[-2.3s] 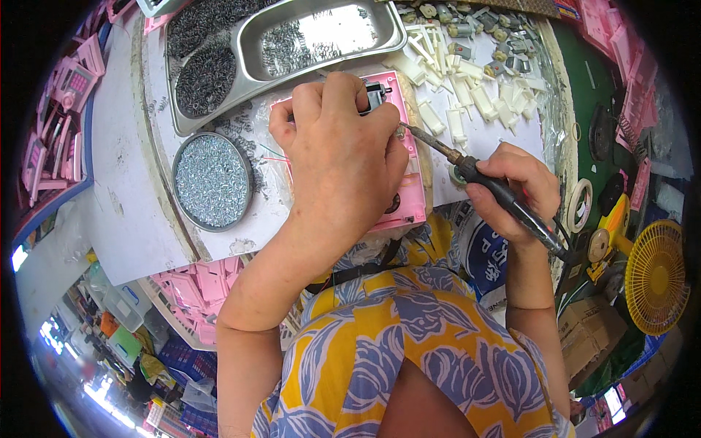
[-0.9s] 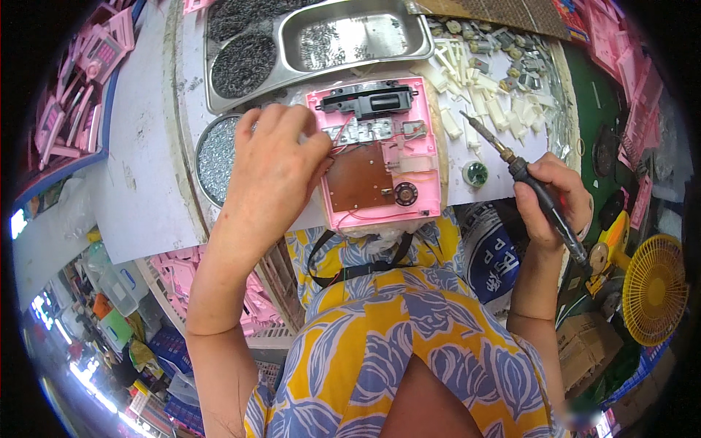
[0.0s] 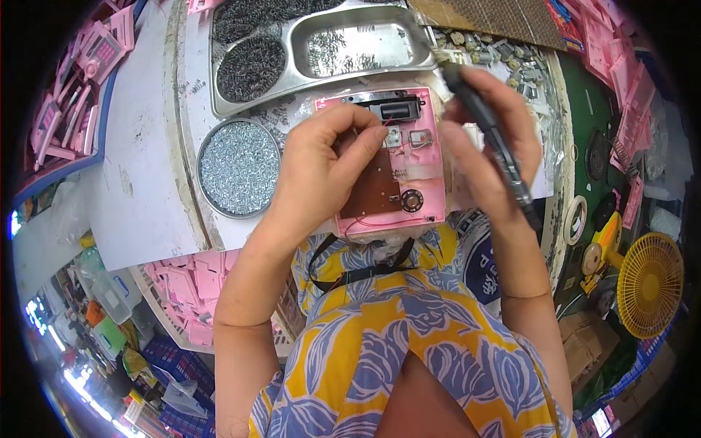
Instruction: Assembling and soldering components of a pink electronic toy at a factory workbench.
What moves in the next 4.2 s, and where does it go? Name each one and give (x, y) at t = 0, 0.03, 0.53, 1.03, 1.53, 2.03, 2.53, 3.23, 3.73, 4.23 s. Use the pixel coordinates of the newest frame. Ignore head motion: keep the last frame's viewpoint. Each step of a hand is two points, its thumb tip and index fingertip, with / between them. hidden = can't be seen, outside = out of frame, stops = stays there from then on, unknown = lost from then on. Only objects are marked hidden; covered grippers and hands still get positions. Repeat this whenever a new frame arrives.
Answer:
black soldering iron: (484, 123) (492, 125) (492, 187) (478, 180) (482, 177) (481, 173) (481, 170) (505, 186) (532, 189) (540, 184)
left hand: (377, 136)/(372, 134) (376, 135)/(370, 133) (375, 138)/(364, 134) (374, 134)/(365, 131) (374, 132)/(364, 131) (375, 134)/(366, 131) (376, 135)/(367, 133) (377, 132)/(367, 131) (372, 129)/(361, 128) (399, 188)/(396, 172)
right hand: (441, 127)/(458, 70) (450, 127)/(470, 72) (472, 180)/(473, 153) (457, 179)/(457, 153) (462, 177)/(463, 148) (457, 168)/(454, 143) (453, 167)/(452, 139) (485, 184)/(486, 155) (514, 185)/(518, 157) (526, 180)/(531, 154)

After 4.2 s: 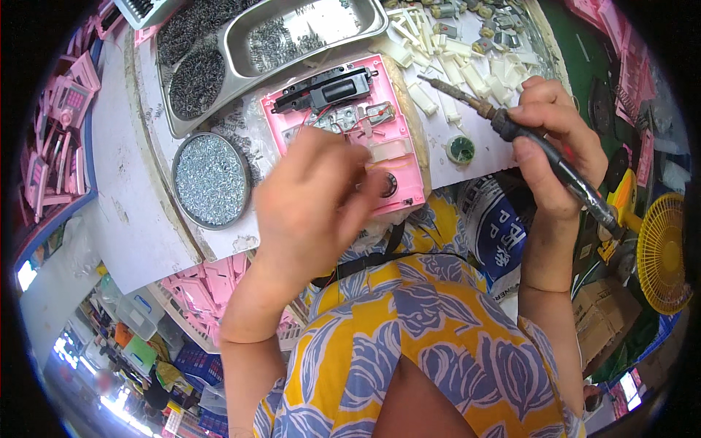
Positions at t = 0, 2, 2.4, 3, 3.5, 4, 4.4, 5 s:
black soldering iron: (531, 146) (497, 218) (497, 216) (503, 221) (496, 221) (662, 222) (654, 163) (649, 136)
left hand: (364, 174)/(353, 158) (374, 175)/(375, 165) (373, 177)/(374, 165) (368, 184)/(380, 170) (368, 188)/(382, 175) (364, 191)/(371, 181) (364, 186)/(382, 168) (309, 161)/(317, 140)
right hand: (513, 143)/(513, 109) (470, 215)/(476, 195) (469, 215)/(475, 195) (479, 221)/(487, 198) (466, 220)/(472, 200) (668, 210)/(667, 211) (653, 141)/(650, 141) (389, 206)/(390, 176)

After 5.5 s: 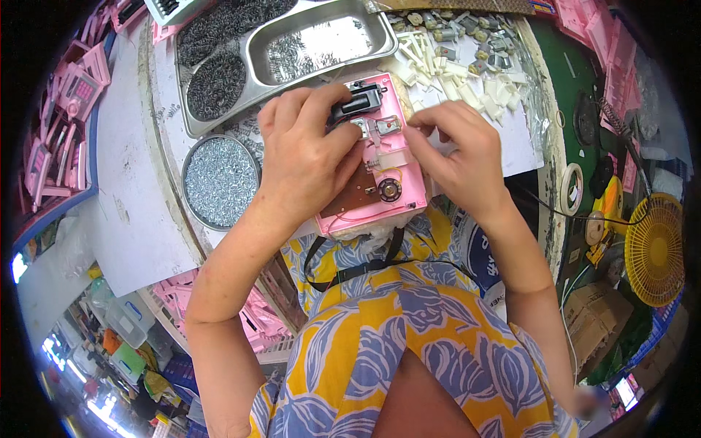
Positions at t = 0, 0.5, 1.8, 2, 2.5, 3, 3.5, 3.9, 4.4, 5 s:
pink plastic back cover: hidden hidden hidden (589, 125) (356, 101) (259, 118) (288, 110) (421, 137) (501, 103) (379, 134)
left hand: (354, 146)/(352, 136) (344, 157)/(344, 145) (349, 218)/(371, 147) (371, 219)/(374, 128) (329, 173)/(279, 99) (213, 201)/(211, 155) (254, 191)/(230, 141) (352, 201)/(326, 132) (388, 170)/(392, 118) (362, 197)/(311, 123)

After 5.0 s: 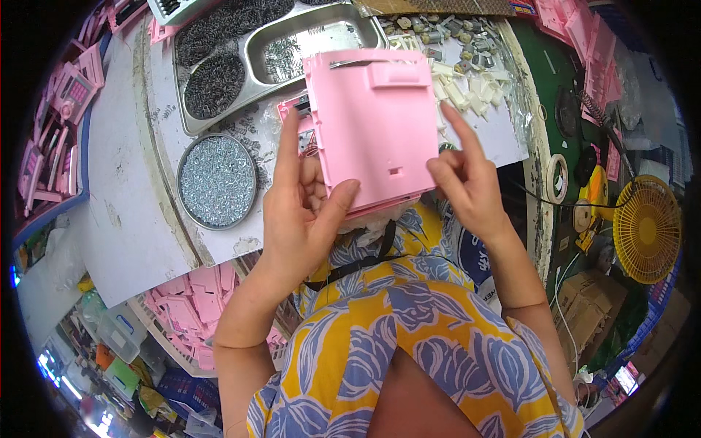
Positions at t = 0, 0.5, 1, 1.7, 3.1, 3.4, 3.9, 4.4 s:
pink plastic back cover: (372, 129) (344, 150) stops
grey electric screwdriver: hidden hidden hidden hidden (515, 156) (509, 145) (554, 148) (535, 229)
left hand: (358, 188)/(307, 120) (322, 208)/(293, 171) (331, 197)/(300, 154) (227, 169)/(220, 178) (359, 196)/(350, 189) (365, 199)/(356, 193) (365, 191)/(358, 184) (390, 205)/(380, 200)
right hand: (429, 167)/(441, 111) (395, 178)/(380, 132) (410, 176)/(391, 134) unknown

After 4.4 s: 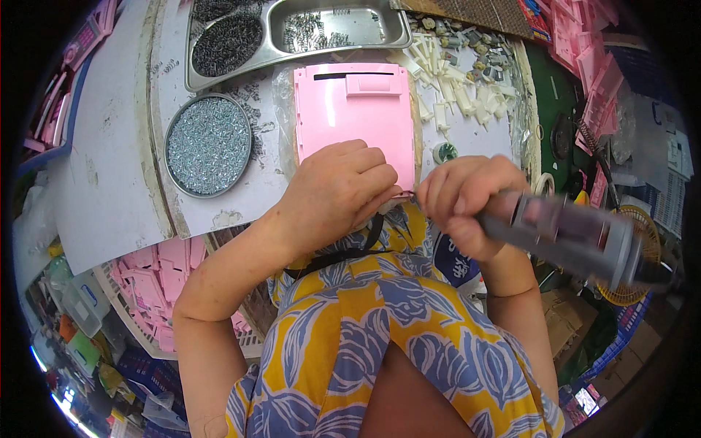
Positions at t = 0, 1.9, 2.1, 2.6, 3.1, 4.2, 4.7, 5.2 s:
grey electric screwdriver: (542, 228) (570, 130) (552, 122) (573, 122) (569, 93) (529, 39) outside outside
left hand: (389, 194)/(380, 187) (401, 151)/(370, 158) (397, 153)/(363, 161) (394, 151)/(394, 143) (393, 139)/(389, 131) (216, 140)/(208, 146) (346, 136)/(346, 122) (240, 139)/(230, 127)
right hand: (441, 230)/(466, 200) (510, 122)/(510, 95) (450, 109)/(463, 91) (527, 116)/(515, 76) (574, 117)/(543, 65) (436, 28)/(448, 20) (535, 28)/outside outside

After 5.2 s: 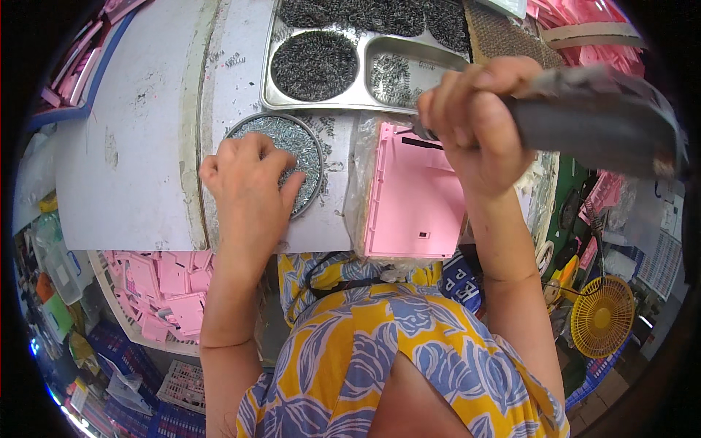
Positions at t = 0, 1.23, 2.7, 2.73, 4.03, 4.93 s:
grey electric screwdriver: (553, 120) (525, 250) (522, 283) (522, 298) (539, 336) (625, 208)
left hand: (302, 172)/(296, 157) (354, 205)/(356, 198) (361, 222)/(365, 216) (363, 225)/(368, 218) (433, 156)/(431, 128) (88, 256)/(79, 270)
right hand: (477, 101)/(484, 82) (497, 290)/(481, 196) (498, 313)/(491, 237) (500, 337)/(495, 260) (453, 353)/(461, 308) (579, 232)/(585, 146)

